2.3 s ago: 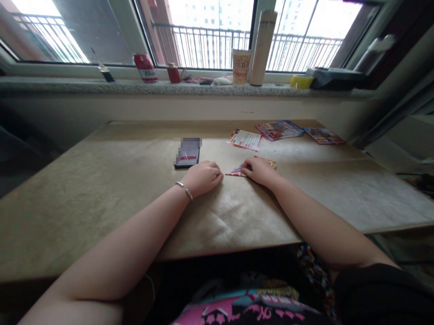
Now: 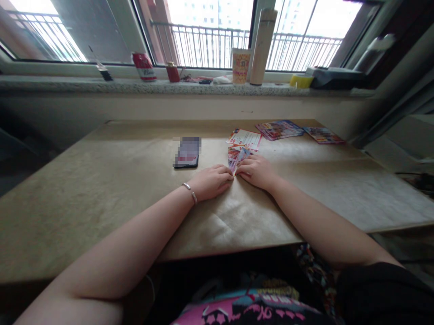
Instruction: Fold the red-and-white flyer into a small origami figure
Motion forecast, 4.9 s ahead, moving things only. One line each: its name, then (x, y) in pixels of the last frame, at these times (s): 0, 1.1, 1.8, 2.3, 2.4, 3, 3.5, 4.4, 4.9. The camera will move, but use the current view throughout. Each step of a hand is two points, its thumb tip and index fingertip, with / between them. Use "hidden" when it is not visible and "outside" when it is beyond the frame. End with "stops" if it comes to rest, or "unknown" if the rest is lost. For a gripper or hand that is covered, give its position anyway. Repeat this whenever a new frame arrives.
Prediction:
right hand: (240, 173)/(235, 174) (242, 173)/(237, 175) (242, 171)/(239, 171) (251, 163)/(248, 163) (251, 163)/(248, 163) (257, 159)/(254, 160) (256, 159)/(254, 158) (245, 164)/(240, 161) (244, 167)/(247, 167)

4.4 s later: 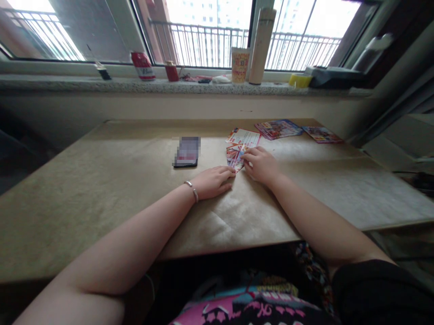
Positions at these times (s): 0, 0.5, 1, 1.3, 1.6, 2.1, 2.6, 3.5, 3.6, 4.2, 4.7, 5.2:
red-and-white flyer: (237, 157) (237, 157) (237, 157) (237, 157) (236, 157) (237, 157) (236, 157) (237, 158) (238, 158) (237, 158) (232, 169) (232, 168)
left hand: (231, 186)/(236, 178) (229, 183)/(233, 183) (229, 181)/(229, 185) (228, 181)/(230, 181) (229, 185)/(231, 182) (228, 184)/(231, 183) (223, 178)/(230, 179) (225, 184)/(232, 182) (225, 184)/(232, 182) (227, 184)/(232, 184) (228, 181)/(232, 166) (228, 181)/(230, 169)
right hand: (245, 163)/(240, 160) (244, 166)/(246, 167) (242, 167)/(246, 167) (238, 169)/(245, 166) (232, 176)/(238, 164) (240, 169)/(243, 159) (232, 177)/(239, 163) (242, 163)/(248, 158) (246, 160)/(253, 156) (254, 155)/(256, 154) (240, 165)/(238, 159) (245, 157)/(241, 160)

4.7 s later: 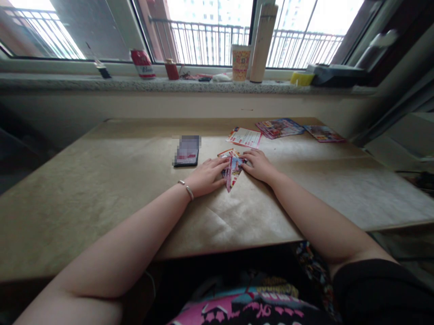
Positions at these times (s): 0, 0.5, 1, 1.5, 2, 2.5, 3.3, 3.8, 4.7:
red-and-white flyer: (232, 168) (232, 168) (234, 171) (235, 176) (234, 174) (233, 169) (232, 168) (232, 168) (233, 159)
left hand: (228, 181)/(232, 165) (228, 180)/(231, 168) (226, 179)/(229, 173) (226, 181)/(229, 164) (226, 172)/(227, 150) (224, 172)/(221, 173) (210, 170)/(209, 169) (210, 170)/(212, 168) (217, 165)/(213, 158)
right hand: (241, 165)/(239, 159) (245, 156)/(242, 160) (245, 165)/(245, 166) (244, 172)/(238, 166) (242, 174)/(237, 164) (242, 175)/(240, 161) (255, 170)/(245, 167) (253, 169)/(245, 167) (247, 163)/(254, 165)

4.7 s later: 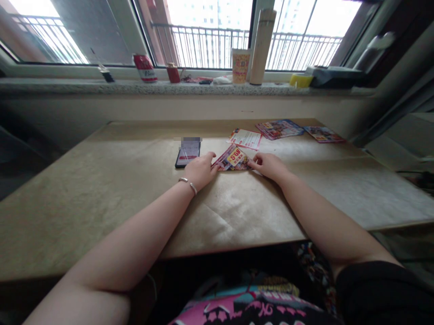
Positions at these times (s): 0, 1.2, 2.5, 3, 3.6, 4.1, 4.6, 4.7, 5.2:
left hand: (218, 166)/(215, 159) (220, 170)/(220, 150) (230, 183)/(232, 179) (225, 171)/(224, 174) (225, 172)/(224, 175) (222, 169)/(218, 173) (219, 167)/(218, 169) (219, 166)/(220, 165) (222, 172)/(225, 170)
right hand: (248, 164)/(254, 166) (251, 167)/(248, 161) (249, 173)/(246, 174) (247, 171)/(243, 169) (245, 175)/(239, 175) (244, 171)/(240, 169) stops

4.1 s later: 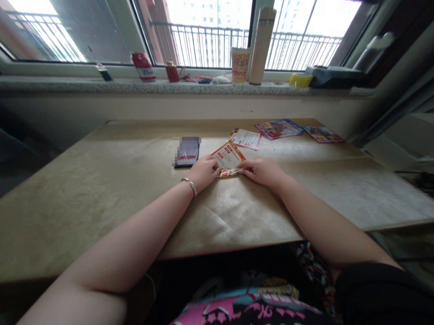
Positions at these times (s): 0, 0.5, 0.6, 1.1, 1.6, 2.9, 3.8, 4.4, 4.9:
left hand: (221, 169)/(217, 173) (218, 167)/(217, 169) (218, 166)/(219, 165) (221, 172)/(224, 170) (223, 174)/(225, 168) (230, 179)/(230, 167) (231, 181)/(233, 168) stops

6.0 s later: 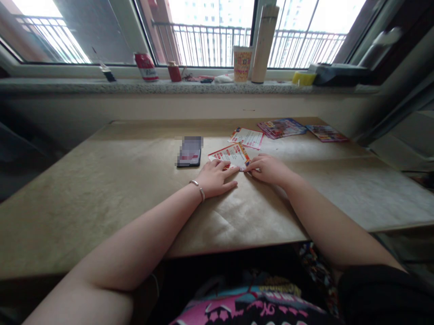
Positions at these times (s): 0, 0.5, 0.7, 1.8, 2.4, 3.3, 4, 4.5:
left hand: (237, 184)/(239, 168) (237, 183)/(236, 167) (236, 183)/(235, 167) (236, 185)/(239, 169) (234, 181)/(238, 170) (219, 179)/(221, 175) (218, 169)/(216, 167) (225, 173)/(229, 173)
right hand: (250, 172)/(242, 172) (255, 172)/(249, 173) (261, 172)/(253, 174) (248, 173)/(242, 174) (247, 173)/(242, 174) (248, 174)/(243, 174) (246, 173)/(248, 172) (243, 171)/(243, 171)

